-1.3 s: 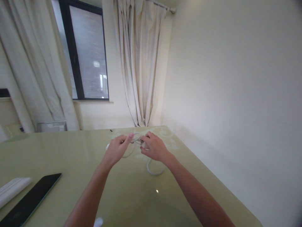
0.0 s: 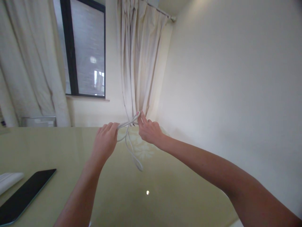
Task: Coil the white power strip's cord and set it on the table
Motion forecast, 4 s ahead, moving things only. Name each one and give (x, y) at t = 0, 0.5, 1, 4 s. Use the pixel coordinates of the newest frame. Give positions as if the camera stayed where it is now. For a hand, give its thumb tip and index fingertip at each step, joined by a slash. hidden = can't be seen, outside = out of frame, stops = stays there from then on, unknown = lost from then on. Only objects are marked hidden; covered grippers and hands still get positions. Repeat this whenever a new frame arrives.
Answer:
white power strip with cord: (131, 131) (137, 129) (145, 133) (185, 135)
left hand: (117, 129)/(120, 129) (128, 133)/(127, 134) (131, 136)/(127, 142) (98, 139)/(94, 137)
right hand: (143, 126)/(137, 113) (144, 121)/(143, 115) (158, 120)/(158, 120) unknown

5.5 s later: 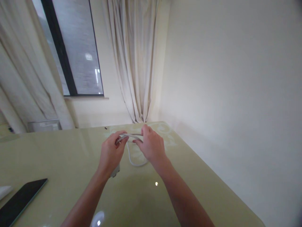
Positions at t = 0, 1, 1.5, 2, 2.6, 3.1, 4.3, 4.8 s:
white power strip with cord: (118, 165) (132, 149) (142, 143) (101, 165) (130, 169) (136, 151) (154, 174) (146, 173)
left hand: (128, 137)/(128, 134) (141, 144)/(140, 142) (121, 140)/(116, 145) (101, 129)/(103, 137) (129, 142)/(128, 142) (117, 144)/(114, 144) (152, 158)/(144, 140) (139, 158)/(145, 158)
right hand: (134, 140)/(140, 133) (146, 127)/(147, 134) (168, 129)/(168, 130) (177, 115)/(176, 119) (151, 119)/(146, 123) (158, 117)/(151, 121) (172, 116)/(171, 112) (174, 119)/(174, 116)

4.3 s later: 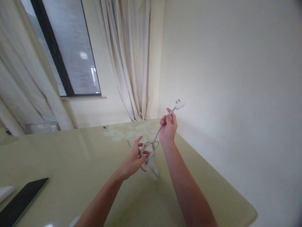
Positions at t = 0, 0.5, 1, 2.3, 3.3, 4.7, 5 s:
white power strip with cord: (152, 170) (145, 168) (135, 165) (104, 111) (132, 125) (128, 164) (128, 169)
left hand: (150, 154)/(142, 137) (138, 155)/(143, 154) (133, 146)/(138, 143) (116, 127)/(120, 126) (131, 134)/(135, 140) (115, 125)/(118, 134) (120, 129)/(119, 139)
right hand: (168, 113)/(167, 109) (171, 115)/(171, 113) (174, 116)/(174, 114) (136, 134)/(136, 136) (138, 136)/(135, 139) (133, 150)/(128, 152) (133, 150)/(124, 145)

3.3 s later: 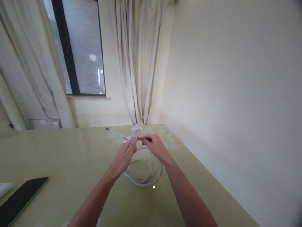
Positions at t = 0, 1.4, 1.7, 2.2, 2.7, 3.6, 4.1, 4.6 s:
white power strip with cord: (137, 129) (133, 169) (132, 174) (138, 170) (164, 153) (179, 140) (172, 143) (175, 150)
left hand: (137, 138)/(140, 145) (124, 128)/(125, 137) (126, 132)/(124, 142) (122, 133)/(125, 134) (118, 134)/(119, 137) (141, 153)/(140, 157) (152, 185)/(149, 175) (154, 192)/(165, 194)
right hand: (142, 141)/(139, 143) (138, 154)/(133, 156) (138, 155)/(130, 149) (136, 151)/(130, 149) (151, 155)/(150, 149) (170, 145)/(167, 147) (163, 147)/(160, 149) (167, 150)/(164, 154)

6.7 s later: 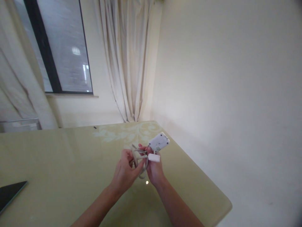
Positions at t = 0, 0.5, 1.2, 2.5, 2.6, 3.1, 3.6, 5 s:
white power strip with cord: (159, 143) (163, 141) (165, 140) (162, 140) (163, 139) (154, 138) (163, 141) (87, 156)
left hand: (142, 158)/(135, 153) (131, 150)/(136, 148) (90, 130)/(89, 131) (137, 170)/(138, 161) (138, 169)/(140, 163) (140, 170)/(146, 174) (130, 147)/(134, 154) unknown
right hand: (149, 148)/(143, 149) (153, 144)/(149, 147) (156, 141)/(153, 144) (153, 143)/(149, 147) (153, 143)/(150, 146) (151, 145)/(149, 150) (159, 142)/(159, 148) (95, 159)/(101, 149)

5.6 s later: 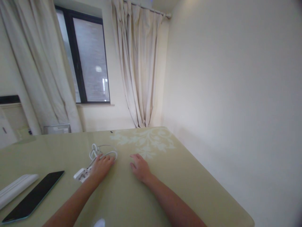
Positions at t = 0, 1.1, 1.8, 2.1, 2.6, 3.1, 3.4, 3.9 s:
white power strip with cord: (88, 173) (85, 168) (83, 169) (113, 155) (131, 152) (135, 154) (131, 157) (132, 149)
left hand: (111, 161)/(114, 161) (135, 162)/(136, 154) (104, 151)/(107, 153) (113, 133)/(115, 138) (127, 129)/(130, 135) (134, 132)/(134, 136) (132, 132)/(133, 136) (120, 126)/(122, 133)
right hand: (132, 164)/(129, 156) (139, 160)/(138, 155) (140, 159)/(139, 152) (127, 143)/(130, 138) (138, 129)/(138, 132) (149, 123)/(149, 128) (145, 125)/(146, 130) (131, 143)/(133, 131)

